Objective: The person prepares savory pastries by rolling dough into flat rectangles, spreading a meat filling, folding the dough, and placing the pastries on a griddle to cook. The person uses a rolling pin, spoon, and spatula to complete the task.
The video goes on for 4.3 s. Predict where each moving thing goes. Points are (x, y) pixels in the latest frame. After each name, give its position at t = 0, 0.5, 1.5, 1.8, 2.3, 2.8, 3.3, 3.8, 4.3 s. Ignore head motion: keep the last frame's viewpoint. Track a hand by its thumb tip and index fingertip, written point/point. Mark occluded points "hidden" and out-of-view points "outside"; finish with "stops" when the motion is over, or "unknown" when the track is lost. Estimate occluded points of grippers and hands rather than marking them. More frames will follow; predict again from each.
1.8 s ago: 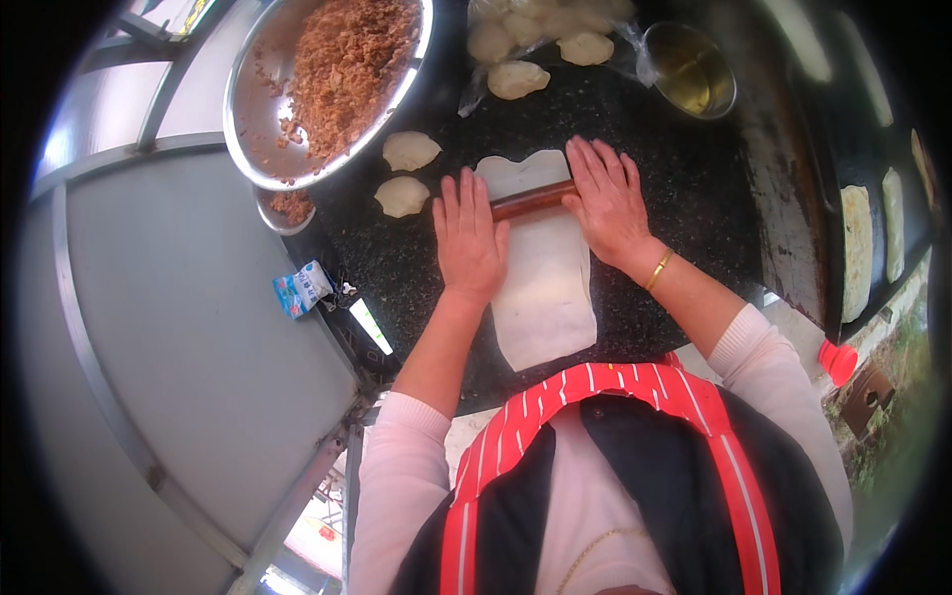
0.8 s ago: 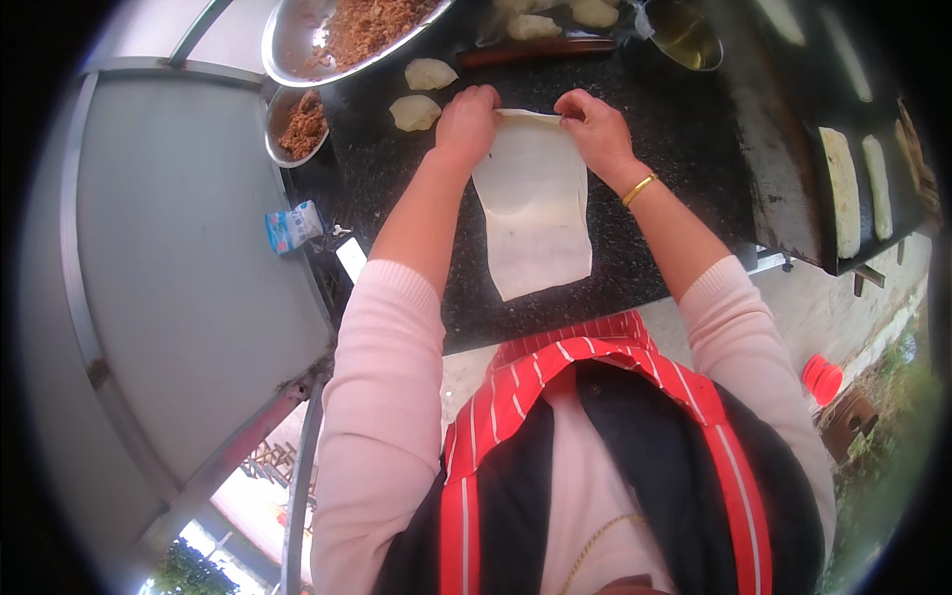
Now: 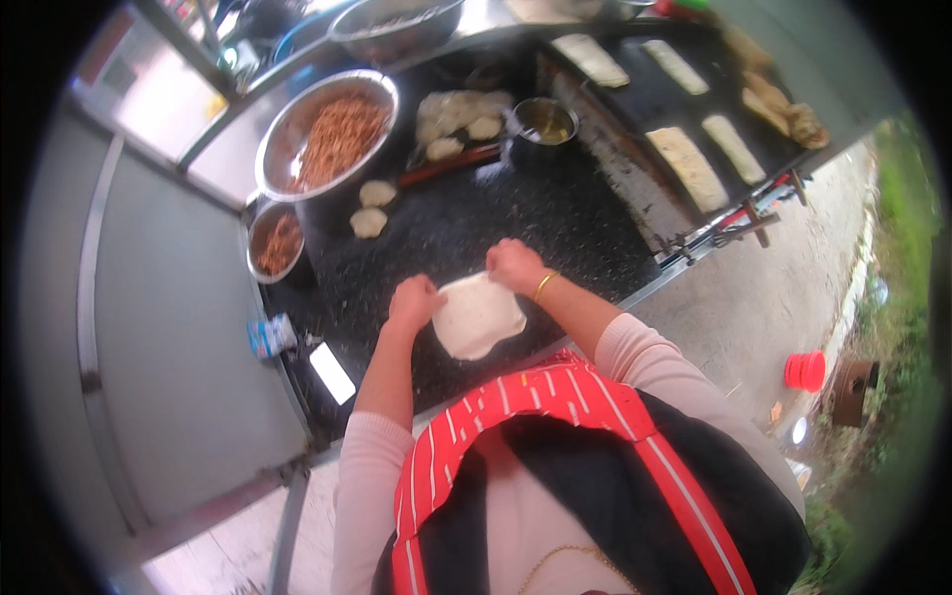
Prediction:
rolled dough sheet: (478, 314) (463, 298) (468, 315) (453, 320) (471, 307) (469, 299) (465, 296) (466, 297) (504, 299)
left hand: (441, 302)/(432, 292) (432, 344)/(428, 331) (431, 305)/(428, 295) (438, 307)/(424, 304) (429, 294)/(420, 301) (436, 292)/(430, 304) (416, 290)/(419, 301) (431, 270)/(434, 281) (441, 270)/(473, 279)
right hand: (496, 274)/(492, 266) (517, 279)/(515, 274) (501, 293)/(498, 285) (468, 319)/(462, 280) (462, 348)/(450, 294) (460, 337)/(450, 288) (468, 340)/(447, 295) (496, 277)/(486, 252) (536, 240)/(510, 253)

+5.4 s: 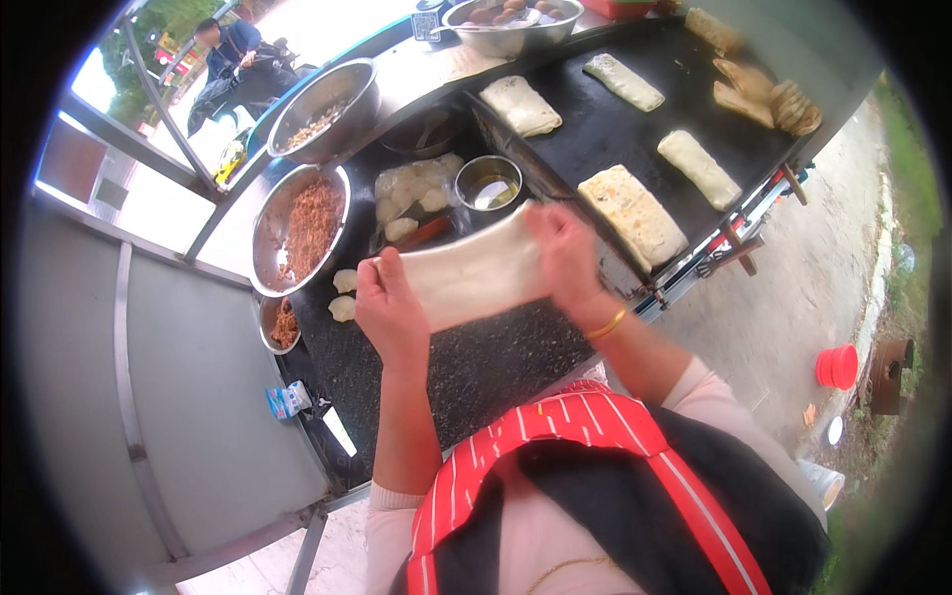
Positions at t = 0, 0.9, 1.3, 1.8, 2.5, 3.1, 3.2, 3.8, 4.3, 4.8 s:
rolled dough sheet: (470, 274) (589, 145) stops
metal tongs: (732, 253) (728, 259) (726, 262) (747, 161) (580, 127) (548, 107) (546, 98) (589, 94) (541, 101) (654, 84)
small rectangular pastry: (521, 106) (521, 106) (521, 106) (521, 106) (521, 106) (526, 98) (537, 91) (523, 111) (523, 111) (522, 126)
left hand: (401, 246)/(408, 265) (573, 143)/(543, 121) (425, 264)/(432, 263) (460, 269)/(464, 268) (433, 346)/(438, 343) (440, 352)/(440, 350) (439, 358)/(440, 356) (455, 281)/(456, 276) (481, 107)/(472, 112) (486, 98)/(478, 95)
right hand: (526, 211)/(522, 227) (641, 100)/(623, 87) (752, 265)/(751, 248) (802, 206)/(799, 197) (612, 148)/(622, 154) (557, 108)/(561, 119) (556, 113)/(563, 118) (614, 92)/(621, 107) (572, 100)/(578, 111) (680, 91)/(675, 102)

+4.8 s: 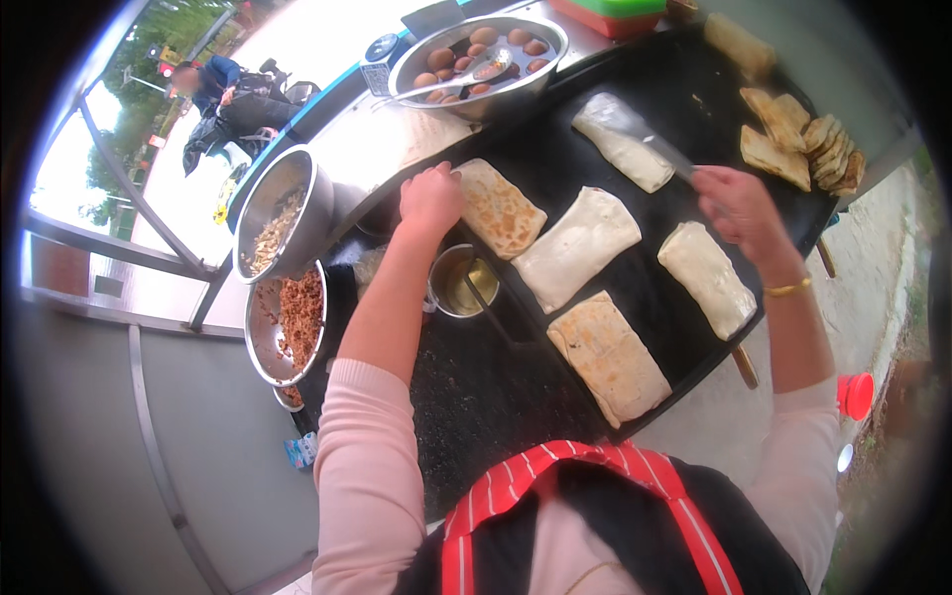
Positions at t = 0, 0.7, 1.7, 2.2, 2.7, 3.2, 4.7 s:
metal tongs: (659, 146) (800, 372) (701, 365) (785, 319) (794, 387) (733, 365) (743, 362)
large rectangular pastry: (608, 358) (608, 358) (580, 385) (606, 362) stops
left hand: (452, 175)/(446, 167) (517, 380)/(524, 351) (531, 386)/(551, 357) (595, 399)/(572, 357) (572, 425)/(566, 389) (356, 470)/(333, 455) (445, 432)/(427, 407)
right hand: (692, 172)/(684, 180) (839, 403)/(836, 379) (741, 373)/(727, 361) (810, 347)/(795, 340) (821, 401)/(823, 385) (747, 344)/(764, 335) (481, 268)/(491, 261)

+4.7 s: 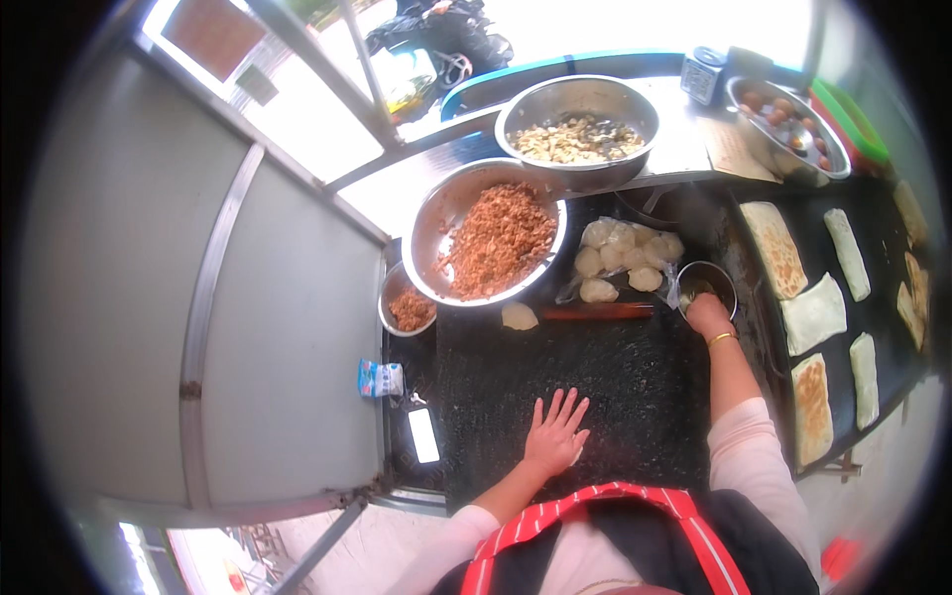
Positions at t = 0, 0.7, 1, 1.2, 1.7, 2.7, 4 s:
small round dough piece: hidden (479, 463) (470, 475) (509, 438) (586, 442) hidden (575, 439)
left hand: (585, 433)/(585, 401) (468, 466)/(453, 448) (457, 476)/(447, 456) (495, 444)/(487, 424) (601, 452)/(605, 412) (598, 436)/(598, 399) (563, 473)/(561, 431)
right hand: (690, 294)/(696, 292) (516, 449)/(522, 403) (615, 400)/(642, 367) (515, 440)/(517, 407) (544, 452)/(542, 417) (564, 455)/(566, 415) (578, 472)/(584, 436)

